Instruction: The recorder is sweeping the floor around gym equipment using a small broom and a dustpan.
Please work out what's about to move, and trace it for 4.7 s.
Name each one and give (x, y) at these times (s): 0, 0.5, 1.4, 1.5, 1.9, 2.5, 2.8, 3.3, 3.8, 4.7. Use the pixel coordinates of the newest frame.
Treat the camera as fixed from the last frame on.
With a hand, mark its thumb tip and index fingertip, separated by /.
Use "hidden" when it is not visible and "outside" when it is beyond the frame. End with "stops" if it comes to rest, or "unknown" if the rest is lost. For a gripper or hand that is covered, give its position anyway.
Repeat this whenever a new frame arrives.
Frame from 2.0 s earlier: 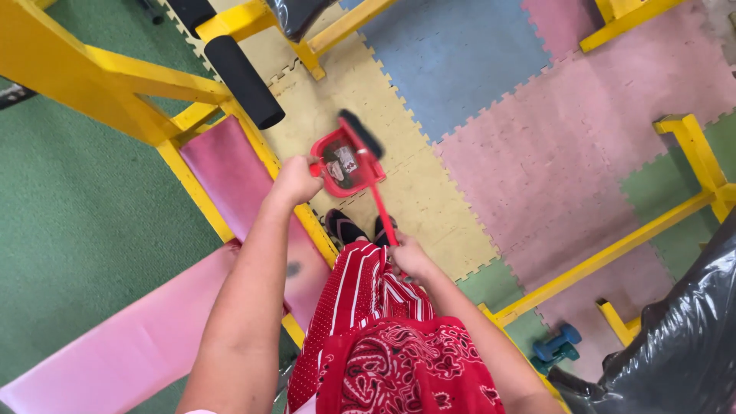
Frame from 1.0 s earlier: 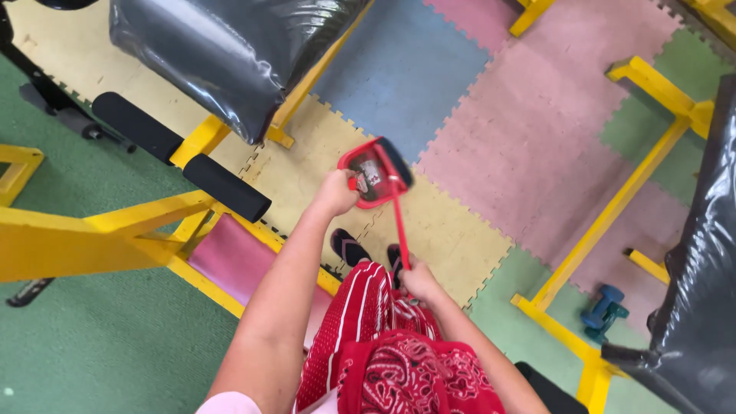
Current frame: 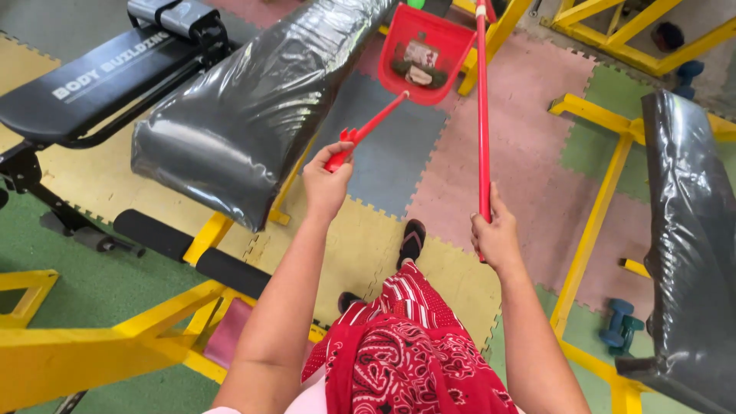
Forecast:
red long-handled dustpan: (422, 60) outside outside outside outside outside outside outside outside outside
small red broom with black bristles: (483, 109) outside outside outside outside outside outside outside outside outside
left hand: (350, 164)/(352, 147) (367, 45)/(361, 26) outside outside outside outside outside outside outside outside
right hand: (472, 216)/(493, 181) (501, 91)/(519, 53) outside outside outside outside outside outside outside outside

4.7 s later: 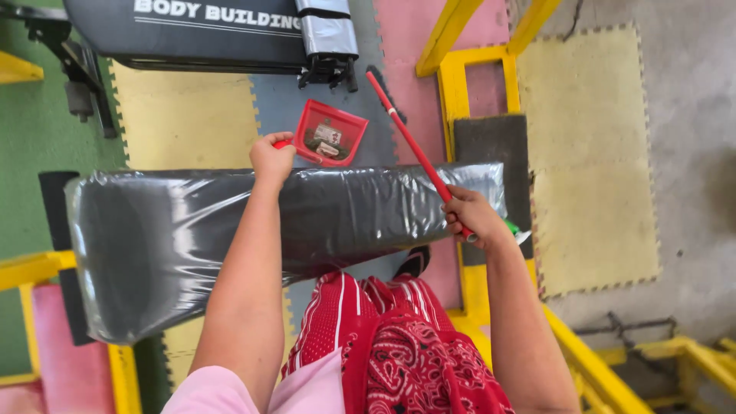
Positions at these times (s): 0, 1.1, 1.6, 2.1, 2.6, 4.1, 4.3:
red long-handled dustpan: (329, 135) (306, 130) (290, 135) (261, 129) (231, 118) (230, 135) (224, 131)
small red broom with black bristles: (414, 147) (367, 108) (330, 99) (265, 81) (200, 53) (210, 56) (255, 99)
left hand: (291, 147)/(289, 135) (282, 144)/(278, 135) (277, 150)/(268, 141) (267, 142)/(257, 142) (247, 134)/(240, 137) (245, 137)/(234, 140) (241, 137)/(231, 138)
right hand: (446, 208)/(438, 189) (419, 149)/(396, 135) (386, 128)/(377, 129) (323, 97)/(327, 98) (264, 46)/(249, 49) (264, 31)/(261, 39) (302, 64)/(296, 74)

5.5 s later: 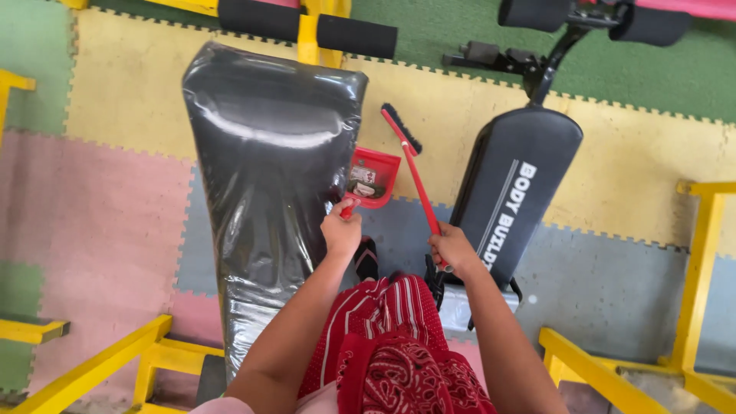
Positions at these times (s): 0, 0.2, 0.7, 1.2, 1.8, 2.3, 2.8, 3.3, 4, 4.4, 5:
red long-handled dustpan: (370, 178) (365, 173) (369, 163) (374, 156) (367, 165) (369, 176) (361, 238) (364, 265) (352, 291) (354, 296) (348, 299)
small red broom with black bristles: (416, 178) (415, 158) (438, 97) (420, 166) (398, 110) (436, 144) (403, 197) (404, 286) (394, 296) (387, 297) (379, 291)
left hand: (355, 212)/(350, 201) (356, 208)/(350, 196) (374, 201)/(364, 191) (384, 189)/(374, 180) (368, 210)/(358, 201) (357, 219)/(348, 209) (355, 269)/(349, 256) (354, 291)/(343, 280) (341, 318)/(335, 309) stops
right hand: (431, 240)/(425, 230) (432, 216)/(427, 206) (458, 143)/(454, 142) (482, 205)/(468, 190) (436, 162)/(434, 151) (502, 175)/(486, 160) (435, 247)/(428, 242) (453, 337)/(439, 315) (425, 328)/(422, 326) (411, 323)/(416, 330) (412, 311)/(418, 317)

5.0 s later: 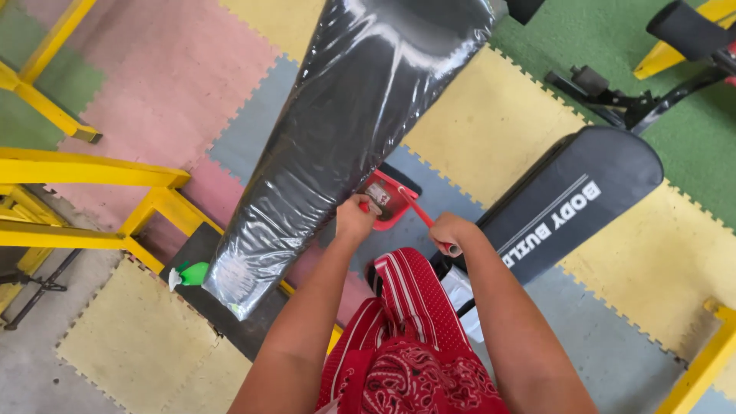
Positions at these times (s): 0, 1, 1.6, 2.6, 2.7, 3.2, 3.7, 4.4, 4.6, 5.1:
red long-handled dustpan: (384, 199) (378, 188) (371, 199) (461, 218) (472, 219) (469, 229) (455, 252) (420, 288) (420, 298) (407, 351)
small red broom with black bristles: (415, 207) (404, 201) (403, 210) (552, 148) (578, 135) (517, 185) (511, 184) (446, 270) (455, 268) (462, 197)
left hand: (373, 209)/(367, 199) (379, 212)/(370, 190) (377, 219)/(367, 201) (449, 259)/(430, 243) (460, 260)/(440, 247) (467, 255)/(442, 248) (447, 283)/(426, 281) (421, 310)/(405, 315) (425, 326)/(411, 323) (420, 388)/(401, 382)
right hand: (436, 239)/(441, 246) (423, 242)/(424, 250) (424, 246)/(426, 252) (592, 181)/(590, 182) (613, 166)/(610, 166) (547, 236)/(547, 239) (587, 196)/(564, 187) (502, 286)/(488, 277) (538, 262)/(515, 253) (488, 210)/(491, 210)

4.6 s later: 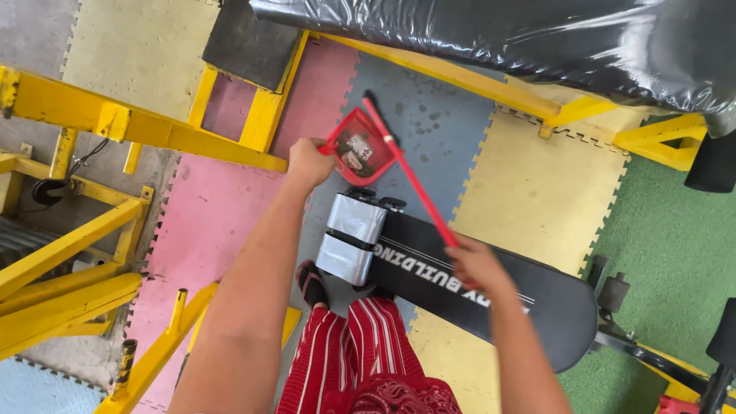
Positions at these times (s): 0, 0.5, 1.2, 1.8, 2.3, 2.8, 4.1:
red long-handled dustpan: (361, 147) (301, 147) (274, 145) (280, 143) (301, 154) (284, 155) (255, 227)
small red broom with black bristles: (408, 173) (482, 165) (368, 187) (401, 122) (340, 161) (378, 104) (343, 213)
left hand: (334, 160)/(330, 149) (267, 171)/(264, 153) (271, 154)/(270, 148) (271, 166)/(264, 157) (284, 160)/(275, 164) (274, 171)/(270, 171) (226, 281)/(225, 252)
right hand: (449, 251)/(445, 232) (474, 200)/(476, 202) (400, 270)/(408, 248) (387, 166)/(387, 165) (389, 216)/(382, 195) (405, 156)/(400, 153) (404, 289)/(399, 259)

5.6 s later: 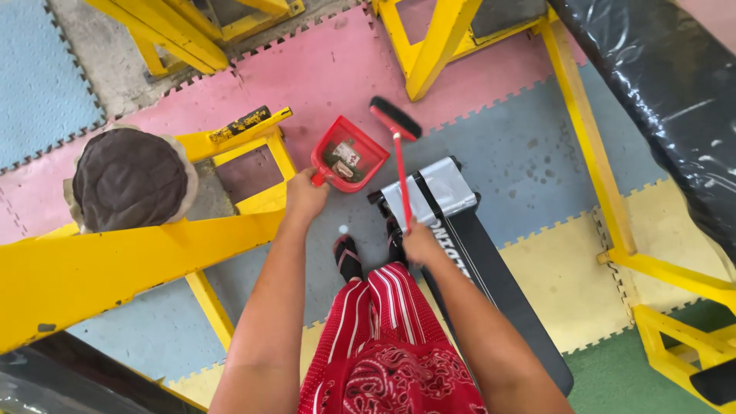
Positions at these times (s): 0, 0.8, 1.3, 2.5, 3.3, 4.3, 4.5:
red long-handled dustpan: (348, 155) (323, 137) (319, 129) (316, 145) (328, 165) (353, 219) (356, 232)
small red broom with black bristles: (400, 164) (368, 148) (368, 54) (333, 128) (370, 146) (402, 253) (402, 269)
left hand: (326, 182)/(315, 168) (305, 167)/(294, 161) (311, 155)/(298, 154) (308, 182)/(306, 181) (322, 188)/(313, 183) (331, 265)/(329, 242) (335, 272)/(327, 246)
right hand: (408, 233)/(411, 218) (398, 206)/(399, 188) (401, 112)/(397, 104) (394, 180)/(383, 160) (403, 215)/(400, 196) (417, 349)/(424, 315) (426, 355)/(428, 322)

